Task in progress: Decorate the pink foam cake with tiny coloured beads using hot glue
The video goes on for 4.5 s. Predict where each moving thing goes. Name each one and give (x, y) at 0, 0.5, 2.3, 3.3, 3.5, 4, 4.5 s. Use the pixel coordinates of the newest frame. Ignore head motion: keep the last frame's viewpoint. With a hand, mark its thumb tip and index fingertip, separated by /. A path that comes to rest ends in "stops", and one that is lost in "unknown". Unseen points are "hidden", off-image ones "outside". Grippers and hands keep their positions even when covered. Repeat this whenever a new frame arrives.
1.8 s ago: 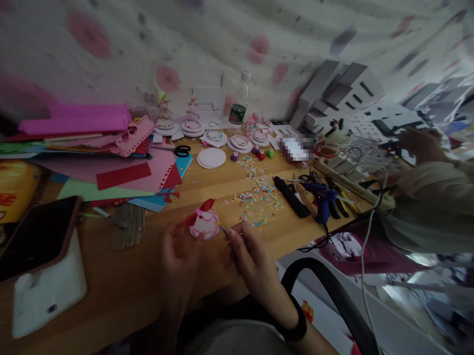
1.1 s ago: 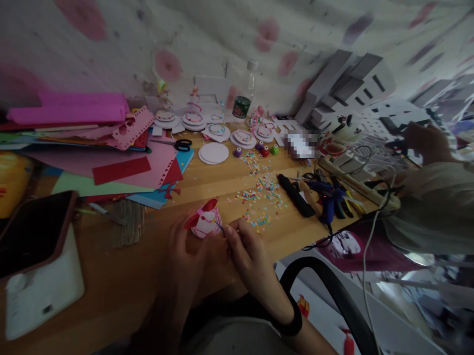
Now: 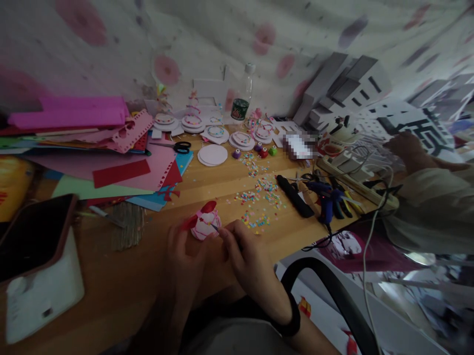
blue hot glue gun: (324, 192) (324, 192) (324, 192) (356, 197) (314, 233) (265, 242) (263, 242)
right hand: (221, 229)/(222, 245) (222, 231)/(222, 242) (380, 285)/(340, 263) (344, 195)/(337, 199) (297, 236)/(291, 235) (257, 250)/(254, 247) (251, 251)/(253, 254)

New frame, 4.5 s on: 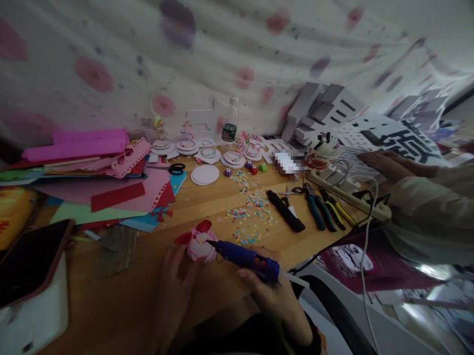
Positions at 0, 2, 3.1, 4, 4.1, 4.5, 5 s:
blue hot glue gun: (248, 259) (323, 210) (319, 209) stops
thin metal tweezers: hidden hidden (281, 237) (282, 245) (282, 244) (283, 239) (272, 239)
right hand: (236, 269)/(241, 273) (310, 214)/(317, 221) (277, 237)/(277, 242) (276, 242)/(277, 247) (277, 241)/(278, 246) (279, 238)/(280, 240) (269, 241)/(267, 242)

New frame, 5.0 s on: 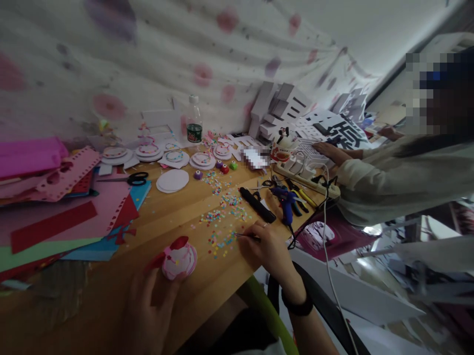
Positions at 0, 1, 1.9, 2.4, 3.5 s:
thin metal tweezers: (247, 236) (246, 237) (239, 238) (237, 237) (241, 274)
left hand: (180, 275)/(167, 260) (181, 275)/(166, 261) (181, 275)/(166, 261) (180, 275)/(167, 264) (181, 327)/(176, 306)
right hand: (245, 237)/(244, 239) (243, 239)/(243, 241) (236, 240)/(237, 241) (235, 240)/(235, 241) (224, 277)/(236, 280)

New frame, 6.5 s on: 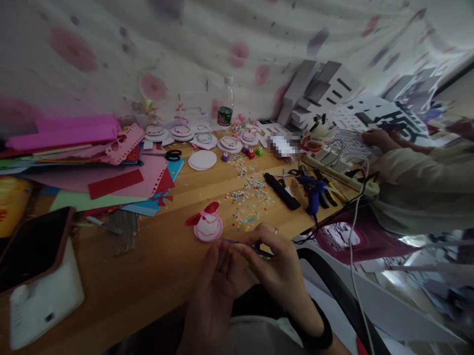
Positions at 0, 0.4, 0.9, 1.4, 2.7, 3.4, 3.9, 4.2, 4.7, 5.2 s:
thin metal tweezers: (243, 246) (243, 226) (237, 224) (234, 223) (235, 221) (230, 223) (233, 224) (232, 227) (230, 228) (234, 226)
left hand: (215, 249)/(217, 246) (220, 236)/(196, 218) (214, 231)/(201, 225) (215, 230)/(200, 221) stops
right hand: (236, 241)/(241, 249) (237, 225)/(240, 230) (231, 223)/(233, 228) (229, 223)/(230, 228) (228, 220)/(229, 226) (227, 222)/(227, 228) (228, 224)/(228, 228) (225, 228)/(227, 231) (224, 229)/(226, 233) (228, 226)/(231, 232)

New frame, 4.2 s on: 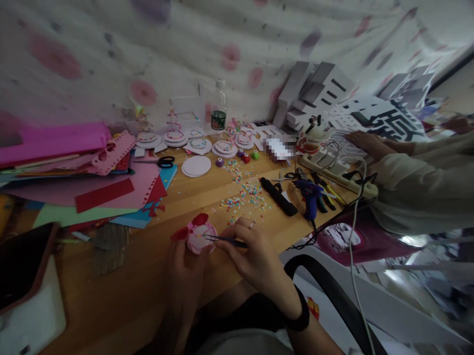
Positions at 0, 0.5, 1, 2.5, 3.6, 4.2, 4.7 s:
right hand: (217, 241)/(219, 244) (217, 242)/(219, 246) (221, 239)/(223, 246) (218, 237)/(219, 241) (224, 235)/(227, 240) (217, 239)/(224, 246) (305, 206)/(321, 225)

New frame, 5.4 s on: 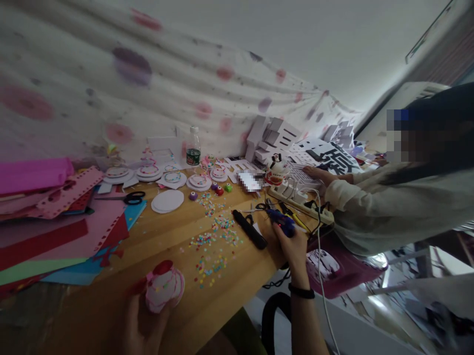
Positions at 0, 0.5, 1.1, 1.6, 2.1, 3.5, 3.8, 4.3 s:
blue hot glue gun: (282, 221) (254, 269) (207, 295) (206, 292) (205, 293) (210, 284) (225, 274) (275, 218)
left hand: (171, 297)/(152, 281) (164, 294)/(155, 274) (164, 294)/(156, 271) (164, 296)/(155, 274) (166, 296)/(156, 271) (167, 295)/(157, 274) (165, 296)/(153, 276) (166, 297)/(152, 274)
right hand: (274, 223)/(279, 229) (253, 269)/(244, 264) (196, 299)/(210, 304) (195, 296)/(212, 302) (196, 298)/(210, 303) (199, 288)/(215, 295) (219, 278)/(228, 280) (265, 216)/(270, 226)

